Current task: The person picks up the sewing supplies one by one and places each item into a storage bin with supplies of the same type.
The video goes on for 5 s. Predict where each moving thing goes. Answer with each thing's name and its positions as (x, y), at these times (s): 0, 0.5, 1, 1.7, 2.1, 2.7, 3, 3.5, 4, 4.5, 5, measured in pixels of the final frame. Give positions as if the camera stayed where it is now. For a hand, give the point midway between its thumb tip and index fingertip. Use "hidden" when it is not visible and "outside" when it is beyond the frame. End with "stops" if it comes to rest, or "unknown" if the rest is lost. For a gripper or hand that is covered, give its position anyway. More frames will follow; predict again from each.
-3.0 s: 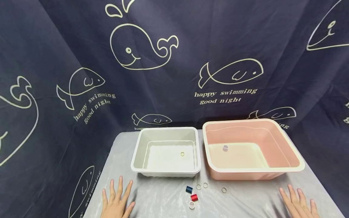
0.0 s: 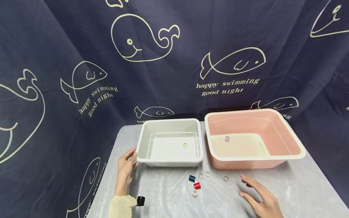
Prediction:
gold metal ring: (226, 179) (226, 179) (226, 179) (224, 177) (226, 177) (227, 177) (227, 176) (223, 176) (217, 177) (210, 177) (200, 173)
right hand: (245, 187) (236, 184) (225, 177) (221, 175) (227, 176) (229, 177) (230, 176) (227, 178) (221, 178) (213, 177) (203, 174)

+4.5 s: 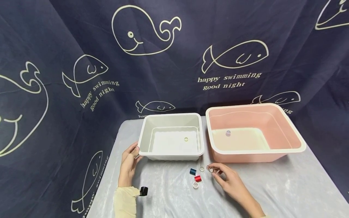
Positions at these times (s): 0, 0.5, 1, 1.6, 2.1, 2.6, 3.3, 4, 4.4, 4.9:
gold metal ring: (211, 170) (201, 167) (196, 161) (185, 146) (181, 133) (179, 124) (170, 118) (165, 117) (165, 117) (163, 122)
right hand: (214, 171) (204, 168) (197, 163) (186, 148) (183, 134) (181, 125) (171, 119) (167, 117) (167, 117) (167, 123)

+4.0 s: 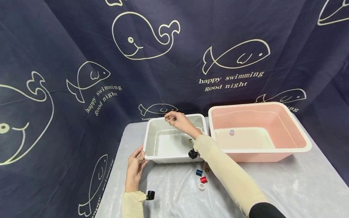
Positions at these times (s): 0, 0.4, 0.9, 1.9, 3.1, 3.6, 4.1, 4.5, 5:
gold metal ring: (167, 119) (168, 119) (165, 124) (164, 135) (165, 137) stops
right hand: (169, 119) (170, 119) (169, 125) (167, 137) (170, 141) (168, 139) (166, 131) (167, 129) (169, 131)

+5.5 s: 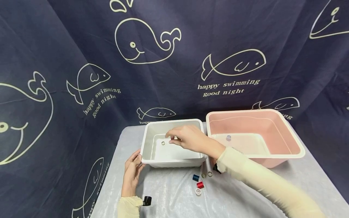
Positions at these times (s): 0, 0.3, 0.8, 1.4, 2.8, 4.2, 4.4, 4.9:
right hand: (171, 141) (175, 147) (186, 161) (193, 175) (206, 181) (213, 175) stops

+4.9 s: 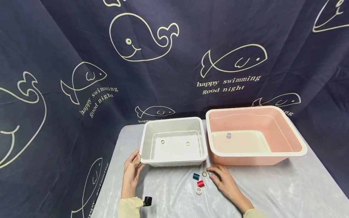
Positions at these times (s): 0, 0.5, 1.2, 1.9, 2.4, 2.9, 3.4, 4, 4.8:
gold metal ring: (210, 173) (207, 171) (198, 168) (188, 152) (180, 139) (172, 131) (165, 121) (160, 117) (157, 128)
right hand: (212, 173) (210, 172) (200, 171) (189, 154) (181, 140) (173, 131) (166, 121) (160, 118) (158, 129)

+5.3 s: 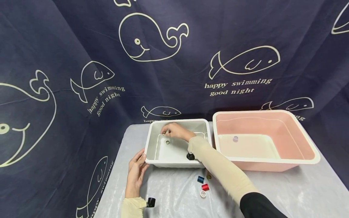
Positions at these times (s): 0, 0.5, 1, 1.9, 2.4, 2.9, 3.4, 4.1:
gold metal ring: (164, 133) (167, 139) (171, 139) (172, 141) stops
right hand: (166, 135) (170, 140) (173, 143) (175, 143) (174, 139) (170, 136) (167, 133) (173, 136)

